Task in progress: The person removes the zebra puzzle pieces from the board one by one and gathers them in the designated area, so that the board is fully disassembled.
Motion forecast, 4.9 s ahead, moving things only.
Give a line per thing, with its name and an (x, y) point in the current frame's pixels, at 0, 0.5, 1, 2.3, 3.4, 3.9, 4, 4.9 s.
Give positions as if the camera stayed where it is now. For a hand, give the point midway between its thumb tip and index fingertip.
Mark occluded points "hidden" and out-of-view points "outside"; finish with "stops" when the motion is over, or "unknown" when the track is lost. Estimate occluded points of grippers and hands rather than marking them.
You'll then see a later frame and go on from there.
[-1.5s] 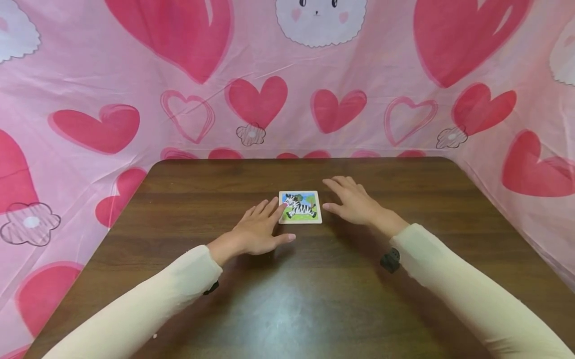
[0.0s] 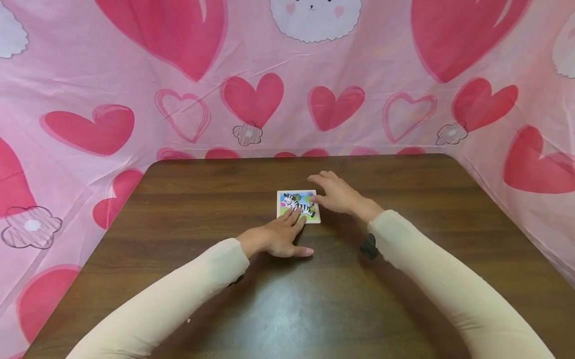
blue puzzle piece with zebra head: (287, 197) (287, 197) (287, 197) (286, 196) (286, 195) (290, 194) (294, 192) (337, 189)
right hand: (309, 189) (297, 188) (294, 191) (281, 200) (280, 197) (287, 194) (291, 192) (335, 189)

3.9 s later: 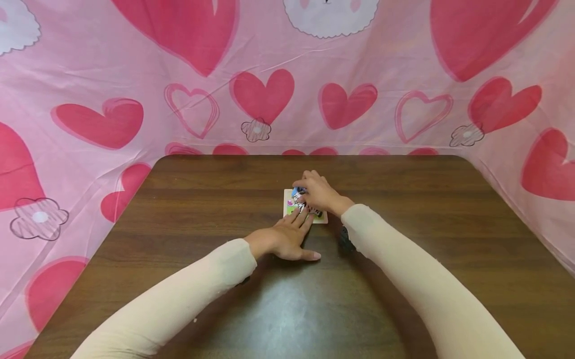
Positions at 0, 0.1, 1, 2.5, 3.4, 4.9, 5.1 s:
blue puzzle piece with zebra head: (298, 193) (302, 191) (347, 189) hidden (352, 192) stops
right hand: (295, 193) (299, 191) (345, 189) (337, 187) (306, 194) (300, 199) (300, 199)

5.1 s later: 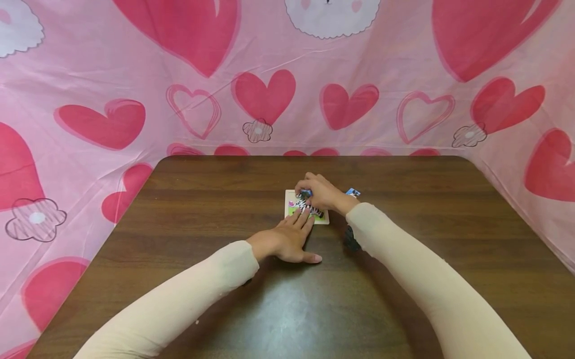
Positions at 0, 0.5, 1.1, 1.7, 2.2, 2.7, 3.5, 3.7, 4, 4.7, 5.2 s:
blue-green puzzle piece with zebra mane: (305, 194) (305, 194) (305, 195) (325, 184) (347, 184) (372, 187) (378, 194) stops
right hand: (301, 200) (301, 199) (301, 199) (320, 188) (344, 187) (370, 190) (377, 195) (370, 189) (353, 189) (333, 190) (323, 192)

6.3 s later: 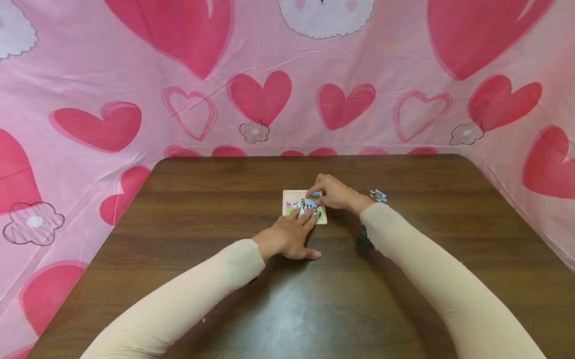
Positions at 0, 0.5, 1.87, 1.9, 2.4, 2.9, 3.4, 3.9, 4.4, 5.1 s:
puzzle piece with sky and green tree: (315, 195) (315, 195) (334, 188) (336, 188) (364, 183) (397, 181) (402, 191) stops
right hand: (310, 201) (311, 203) (329, 195) (330, 195) (359, 187) (393, 185) (400, 194) (398, 187) (365, 184) (339, 184)

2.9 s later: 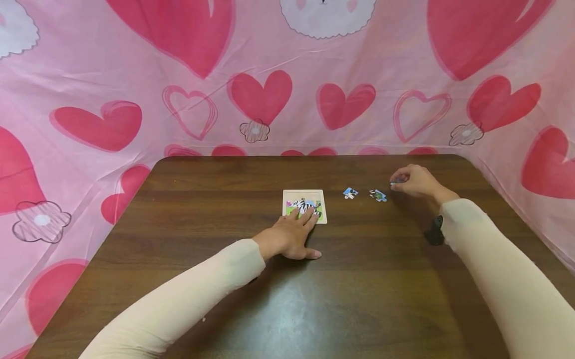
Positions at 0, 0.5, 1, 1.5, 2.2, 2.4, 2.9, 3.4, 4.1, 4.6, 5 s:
puzzle piece with sky and green tree: (397, 182) (402, 191) stops
right hand: (393, 185) (400, 193) (398, 187) (365, 184) (339, 184) (333, 186) (315, 190) (301, 193) (292, 204) stops

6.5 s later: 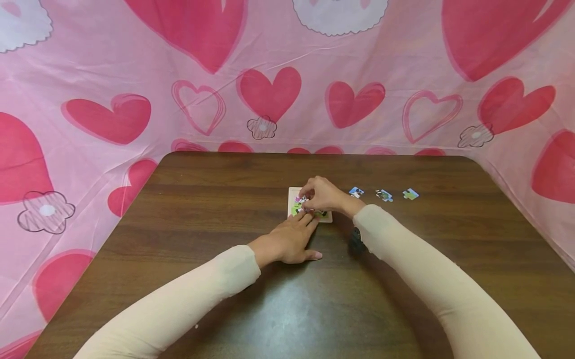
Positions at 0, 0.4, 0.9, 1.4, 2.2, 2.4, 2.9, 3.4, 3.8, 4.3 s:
puzzle piece with pink zebra muzzle: (300, 201) (304, 198) (321, 190) (344, 198) (357, 210) (358, 212) (358, 212) (358, 212) hidden hidden
right hand: (301, 204) (304, 201) (322, 192) (347, 199) (358, 208) (353, 199) (334, 192) (316, 196) (307, 200) (308, 203)

